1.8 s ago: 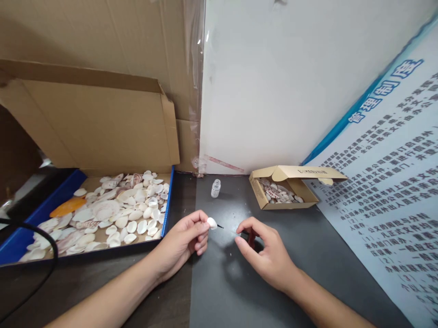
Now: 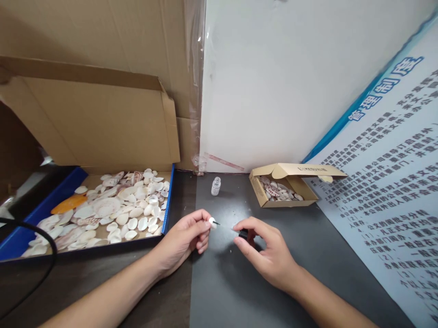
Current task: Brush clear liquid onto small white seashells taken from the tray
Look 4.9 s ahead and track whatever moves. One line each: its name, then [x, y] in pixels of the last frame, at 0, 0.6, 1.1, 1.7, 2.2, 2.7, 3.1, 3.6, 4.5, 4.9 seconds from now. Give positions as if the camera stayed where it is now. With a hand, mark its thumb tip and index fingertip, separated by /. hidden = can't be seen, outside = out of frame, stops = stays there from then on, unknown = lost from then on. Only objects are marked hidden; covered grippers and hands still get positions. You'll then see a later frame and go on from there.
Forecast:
small white seashell: [212, 222] [212, 223] [211, 224] [211, 225] [211, 225] [212, 227] [212, 228] [213, 228] [214, 232] [213, 233]
left hand: [215, 222]/[209, 227] [215, 224]/[210, 229] [215, 224]/[210, 227] [215, 227]/[210, 230] [214, 226]/[210, 228] [215, 227]/[210, 230] [215, 226]/[210, 231] [216, 227]/[210, 232] [217, 230]/[211, 234] [218, 232]/[211, 237]

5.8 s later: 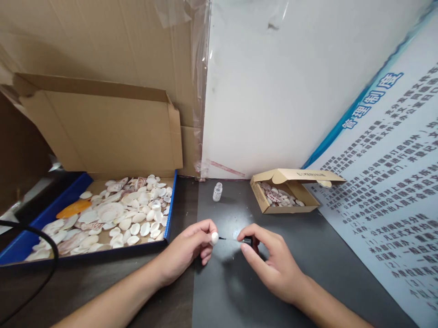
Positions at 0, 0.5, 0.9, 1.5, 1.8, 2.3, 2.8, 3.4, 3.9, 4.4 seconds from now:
right hand: [243, 246]/[239, 247] [240, 252]/[234, 248] [239, 249]/[234, 247] [241, 246]/[237, 246] [243, 245]/[238, 244] [242, 245]/[238, 242] [242, 246]/[236, 242] [241, 244]/[236, 244] [240, 248]/[234, 239] [241, 247]/[240, 243]

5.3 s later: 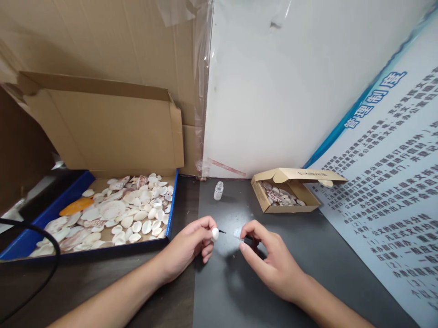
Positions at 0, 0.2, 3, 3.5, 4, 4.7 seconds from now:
small white seashell: [215, 234] [215, 235] [228, 267] [222, 251] [227, 259] [217, 232]
thin brush with black cap handle: [240, 238] [235, 240] [223, 236] [217, 228] [227, 233] [236, 233]
left hand: [218, 233]/[214, 235] [218, 233]/[213, 235] [230, 271]/[229, 270] [223, 254]/[225, 252] [227, 259]/[227, 257] [219, 232]/[217, 233]

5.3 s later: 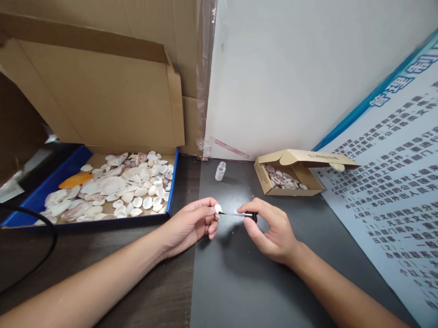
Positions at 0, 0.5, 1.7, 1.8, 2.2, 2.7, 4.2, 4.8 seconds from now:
thin brush with black cap handle: [238, 214] [241, 216] [241, 219] [242, 217] [237, 218] [242, 218] [242, 224] [244, 223]
right hand: [248, 216]/[241, 217] [248, 218]/[242, 222] [247, 219]/[242, 224] [248, 219]/[244, 224] [245, 220]/[241, 222] [246, 220]/[243, 225] [243, 225]/[241, 233] [246, 221]/[244, 231]

